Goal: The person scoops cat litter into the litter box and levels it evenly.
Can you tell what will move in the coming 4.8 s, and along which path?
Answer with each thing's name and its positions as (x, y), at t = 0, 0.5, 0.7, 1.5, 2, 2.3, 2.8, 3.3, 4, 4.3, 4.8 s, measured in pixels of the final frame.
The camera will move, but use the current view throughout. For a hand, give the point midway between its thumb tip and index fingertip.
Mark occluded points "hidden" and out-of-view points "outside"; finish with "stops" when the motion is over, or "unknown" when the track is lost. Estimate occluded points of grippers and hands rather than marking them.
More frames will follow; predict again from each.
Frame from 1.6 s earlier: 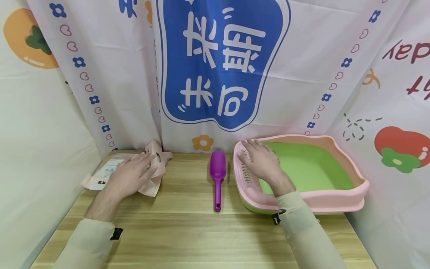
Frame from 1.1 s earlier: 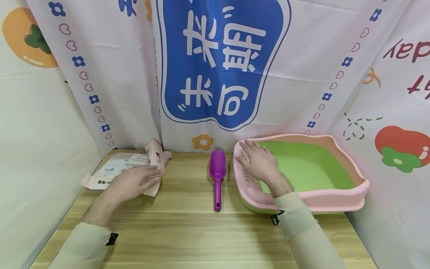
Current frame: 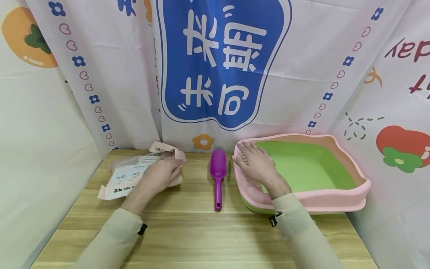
pale pink cat litter bag: (139, 171) (140, 171) (140, 171) (141, 170) (141, 168) (142, 165) (144, 164) (154, 162) (171, 162) (175, 162) (176, 162)
white bag sealing clip: (124, 193) (124, 195) (124, 195) hidden hidden hidden (123, 176) (132, 172) (151, 168) (157, 168) (160, 170)
left hand: (179, 163) (177, 165) (171, 165) (153, 176) (148, 178) (146, 174) (143, 169) (152, 168) (167, 170) (172, 169) (176, 170)

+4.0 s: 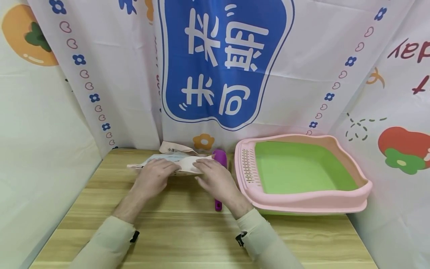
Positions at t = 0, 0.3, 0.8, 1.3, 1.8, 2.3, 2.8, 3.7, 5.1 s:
white bag sealing clip: (151, 167) (158, 167) (161, 170) (163, 173) (162, 173) (161, 170) (145, 160) (126, 160) (121, 172)
left hand: (167, 169) (172, 169) (176, 170) (168, 174) (163, 172) (158, 168) (143, 159) (122, 157) (119, 173)

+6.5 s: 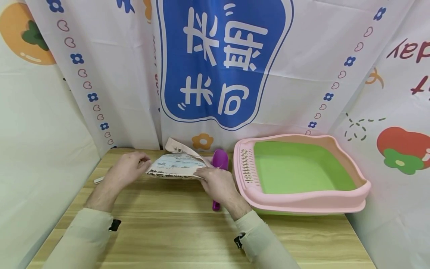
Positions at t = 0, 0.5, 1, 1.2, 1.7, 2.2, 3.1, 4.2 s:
left hand: (146, 162) (151, 164) (157, 169) (157, 167) (155, 163) (156, 161) (153, 176) (150, 177)
right hand: (190, 176) (193, 171) (195, 169) (192, 169) (192, 161) (193, 162) (200, 161) (198, 160)

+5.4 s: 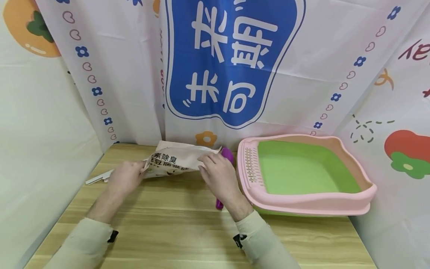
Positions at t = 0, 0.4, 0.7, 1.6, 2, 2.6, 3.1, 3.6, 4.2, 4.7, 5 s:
pale pink cat litter bag: (179, 161) (185, 161) (187, 163) (187, 164) (189, 165) (188, 166) (188, 163) (180, 153) (180, 154) (181, 157) (180, 158)
left hand: (142, 168) (156, 171) (159, 174) (178, 172) (179, 171) (181, 167) (182, 153) (165, 129) (164, 131) (165, 134) (168, 139)
right hand: (194, 162) (200, 157) (203, 161) (202, 164) (203, 166) unknown

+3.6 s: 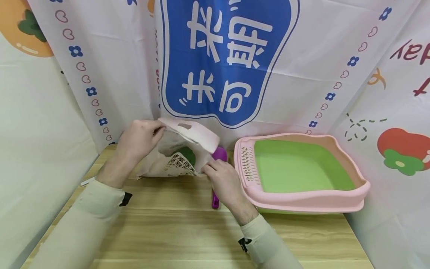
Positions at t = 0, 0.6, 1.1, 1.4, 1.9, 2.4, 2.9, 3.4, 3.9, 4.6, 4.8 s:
purple plastic scoop: (218, 173) (218, 173) (218, 173) (218, 173) (218, 173) (218, 173) (221, 174) (213, 172) (216, 167) (225, 143) (225, 140)
left hand: (161, 129) (160, 131) (161, 134) (164, 139) (156, 128) (153, 123) (155, 125) stops
right hand: (197, 172) (200, 174) (204, 161) (209, 158) (203, 170) (201, 185) (209, 189) (212, 186) (218, 169) (232, 151) (235, 149)

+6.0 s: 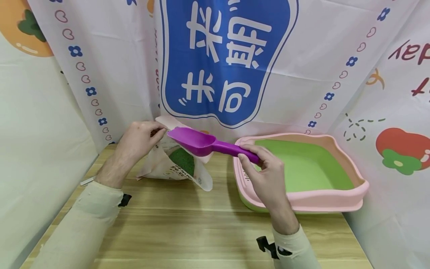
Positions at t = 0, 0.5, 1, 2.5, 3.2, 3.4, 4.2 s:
pale pink cat litter bag: (174, 157) (174, 156) (179, 159) (195, 162) stops
purple plastic scoop: (212, 145) (203, 160) (207, 165) (226, 158) (221, 162) (218, 163) (214, 164)
left hand: (160, 130) (161, 130) (164, 136) (188, 162) (185, 157) stops
right hand: (234, 151) (222, 160) (220, 163) (227, 157) (220, 163) stops

